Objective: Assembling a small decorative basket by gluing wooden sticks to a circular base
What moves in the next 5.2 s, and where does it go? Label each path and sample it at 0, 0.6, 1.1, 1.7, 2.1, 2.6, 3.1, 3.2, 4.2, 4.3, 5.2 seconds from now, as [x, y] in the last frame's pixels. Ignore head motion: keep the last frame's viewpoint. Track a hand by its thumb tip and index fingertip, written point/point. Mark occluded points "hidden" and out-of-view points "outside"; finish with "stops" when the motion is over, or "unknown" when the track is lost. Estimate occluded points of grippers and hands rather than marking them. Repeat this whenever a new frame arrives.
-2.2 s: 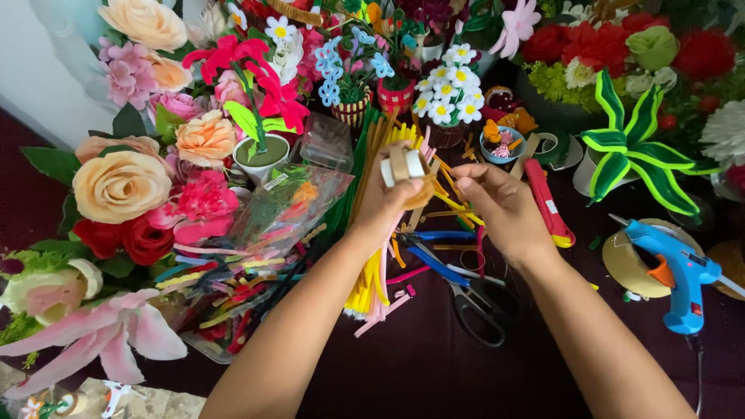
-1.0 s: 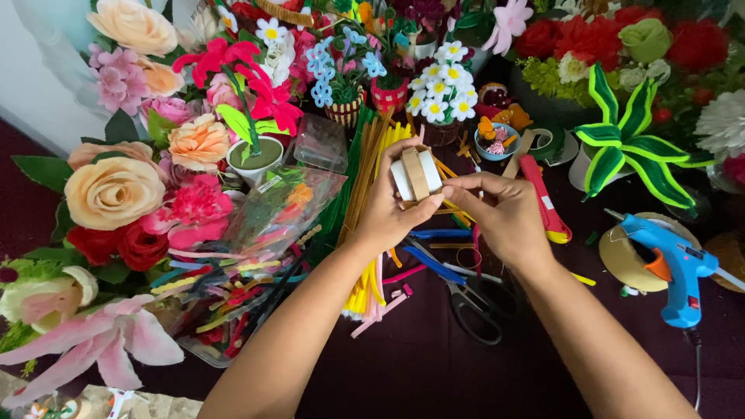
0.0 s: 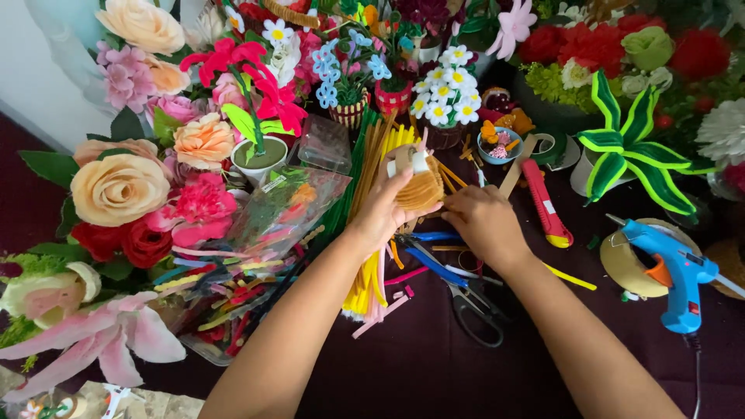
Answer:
small white cup basket wrapped in brown pipe cleaners: [414, 180] [420, 178] [424, 185] [418, 187] [422, 186] [423, 184] [423, 186] [422, 186] [432, 203] stops
short brown pipe cleaner piece: hidden [457, 168] [436, 184] [422, 178] [423, 177] [418, 176] [420, 176] [429, 188] hidden hidden hidden
left hand: [411, 167]/[428, 157] [450, 196]/[427, 151] [455, 200]/[434, 154] [439, 179]/[430, 153] [437, 184]/[430, 158] [434, 172]/[432, 159] [438, 182]/[433, 167] [444, 192]/[432, 162] [455, 235]/[447, 169] [455, 231]/[444, 169] [449, 235]/[446, 173]
right hand: [448, 211]/[447, 201] [461, 180]/[461, 171] [444, 193]/[451, 180] [440, 196]/[436, 188] [443, 194]/[435, 185] [445, 202]/[442, 191] [441, 209]/[441, 189] [451, 200]/[451, 180] [446, 216]/[442, 206] [446, 211]/[444, 192] [449, 221]/[445, 214]

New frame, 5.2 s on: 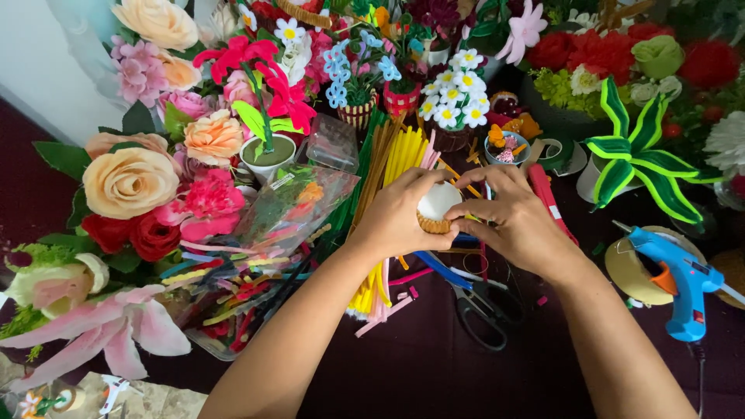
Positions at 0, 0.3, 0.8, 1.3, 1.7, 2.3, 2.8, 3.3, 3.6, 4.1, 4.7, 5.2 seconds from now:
small white cup basket wrapped in brown pipe cleaners: [439, 206] [439, 208] [441, 216] [433, 197] [418, 174] [432, 182] [438, 197] [435, 207] [426, 191] [402, 171] [407, 174] [407, 175]
blue-handled cutting pliers: [434, 260] [434, 260] [434, 260] [434, 260] [434, 260] [434, 260] [434, 260] [434, 260] [434, 260] [439, 241] [450, 196] [449, 198]
left hand: [455, 238]/[453, 176] [457, 240]/[456, 179] [453, 244]/[453, 186] [454, 227]/[444, 171] [444, 190]/[423, 146] [429, 170]/[432, 153] [444, 190]/[449, 162] [441, 205]/[445, 184] [432, 184]/[435, 166] [403, 164]/[413, 152] [416, 179]/[409, 148] [415, 178]/[409, 147]
right hand: [455, 224]/[452, 217] [454, 227]/[454, 219] [453, 236]/[456, 228] [454, 216]/[448, 205] [451, 194]/[449, 189] [452, 195]/[454, 188] [457, 206]/[472, 177] [452, 213]/[458, 182] [477, 186]/[474, 170] [442, 261]/[442, 224] [448, 214]/[434, 205] [448, 201]/[444, 224]

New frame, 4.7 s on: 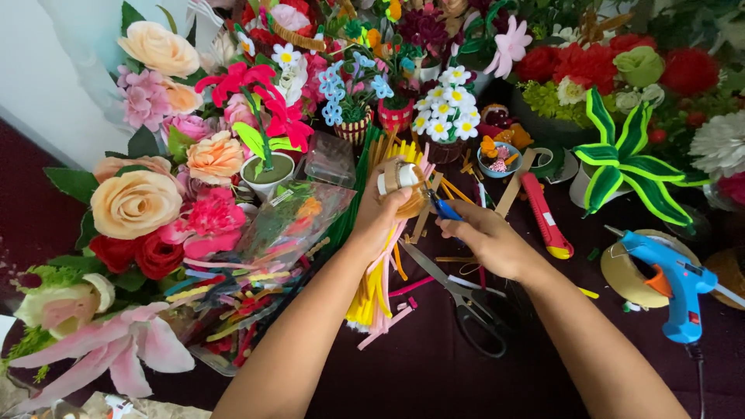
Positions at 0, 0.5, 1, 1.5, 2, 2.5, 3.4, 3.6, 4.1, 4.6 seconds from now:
small white cup basket wrapped in brown pipe cleaners: [402, 186] [401, 187] [400, 187] [384, 178] [418, 190] [417, 189] [426, 188] [429, 189] [417, 180] [425, 193]
blue-handled cutting pliers: [442, 206] [441, 208] [441, 208] [419, 258] [430, 261] stops
left hand: [411, 190]/[403, 161] [409, 189]/[403, 160] [409, 191]/[400, 159] [392, 180]/[377, 151] [447, 212]/[420, 159] [442, 210]/[410, 160] [452, 218]/[427, 162] [454, 219]/[429, 161] [446, 210]/[408, 146] [431, 216]/[427, 156]
right hand: [443, 224]/[430, 215] [442, 211]/[439, 234] [440, 212]/[446, 238] [412, 273]/[432, 243] [447, 205]/[453, 200] [439, 206]/[439, 199] [448, 207]/[447, 203] [449, 203]/[442, 200] [457, 192]/[448, 183] [449, 208]/[445, 198]

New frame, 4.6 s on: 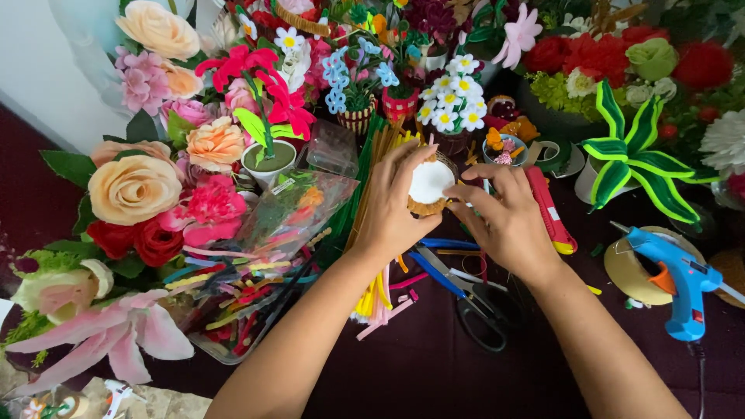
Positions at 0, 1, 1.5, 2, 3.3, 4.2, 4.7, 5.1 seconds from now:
small white cup basket wrapped in brown pipe cleaners: [431, 184] [406, 171] [409, 175] [407, 175] [424, 182] [434, 189] [435, 189] [424, 178]
long brown pipe cleaner: hidden hidden hidden [370, 284] [575, 257] [566, 250] [564, 251] [559, 260]
left hand: [435, 208]/[434, 146] [434, 193]/[401, 144] [437, 199]/[405, 148] [429, 194]/[404, 149] [446, 201]/[424, 145] [448, 203]/[438, 151] [447, 203]/[439, 152] [452, 198]/[418, 143]
right hand: [455, 200]/[451, 190] [376, 274]/[372, 280] [369, 279]/[367, 285] [416, 361]/[396, 355] [468, 199]/[465, 198] [465, 203]/[465, 211] [462, 202]/[464, 211] [463, 195]/[457, 191]

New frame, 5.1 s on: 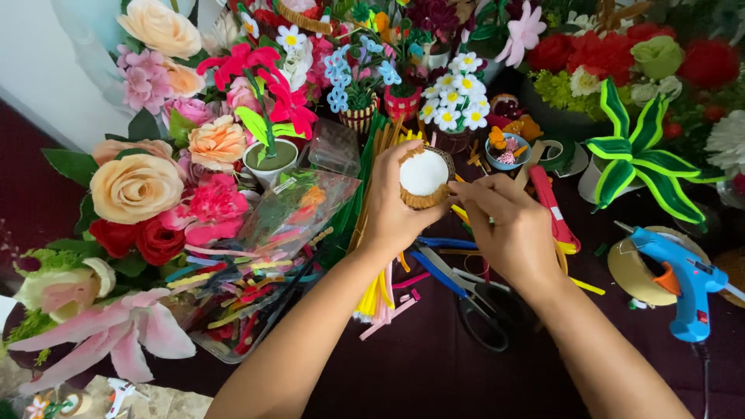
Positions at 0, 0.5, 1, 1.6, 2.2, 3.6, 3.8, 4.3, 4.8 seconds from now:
small white cup basket wrapped in brown pipe cleaners: [425, 176] [425, 173] [428, 171] [432, 187] [435, 190] [394, 169] [394, 172] [403, 180] [404, 181]
blue-handled cutting pliers: [435, 255] [435, 255] [435, 255] [435, 255] [435, 255] [443, 226] [459, 197] [445, 196] [445, 194]
long brown pipe cleaner: [561, 258] [545, 320] [465, 202] [491, 241] [526, 286] [473, 115] [471, 125] [480, 165] [490, 159]
left hand: [453, 197]/[420, 141] [455, 206]/[422, 144] [449, 196]/[422, 147] [434, 180]/[427, 159] [418, 172]/[429, 159] [399, 165]/[387, 141] [400, 169]/[390, 148] [412, 179]/[404, 153] [415, 180]/[406, 153]
right hand: [464, 193]/[458, 190] [461, 198]/[458, 188] [462, 198]/[458, 195] [456, 198]/[448, 196] [456, 202]/[451, 198] [439, 243]/[450, 221] [455, 210]/[457, 198] [446, 207]/[438, 207] [445, 203]/[449, 232]

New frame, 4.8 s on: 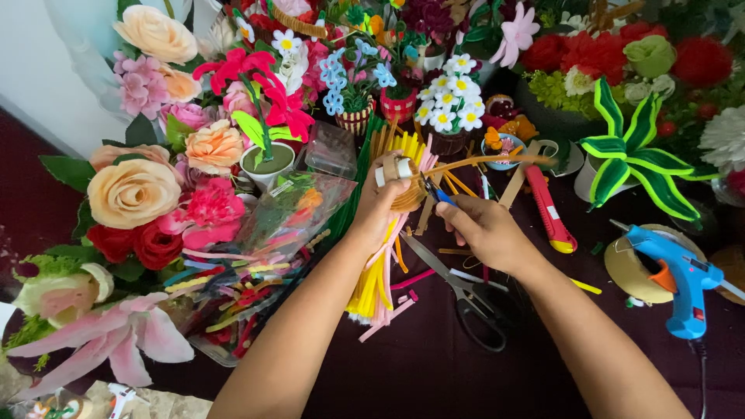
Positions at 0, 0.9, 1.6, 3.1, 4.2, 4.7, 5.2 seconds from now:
small white cup basket wrapped in brown pipe cleaners: [399, 183] [389, 174] [422, 187] [421, 185] [423, 187] [427, 190] [429, 192]
blue-handled cutting pliers: [440, 196] [425, 239] [433, 251] stops
long brown pipe cleaner: [483, 159] [529, 230] [529, 230] [533, 230] [549, 228] [541, 231] [539, 230]
left hand: [410, 182]/[401, 155] [398, 176]/[383, 146] [448, 213]/[431, 157] [415, 180]/[425, 152] [439, 201]/[425, 146] [435, 205]/[430, 152] [440, 207]/[434, 156]
right hand: [440, 204]/[445, 233] [413, 247]/[427, 223] [445, 197]/[443, 191] [451, 220]/[450, 206] [461, 197]/[456, 201] [452, 201]/[452, 204] [455, 202]/[455, 209]

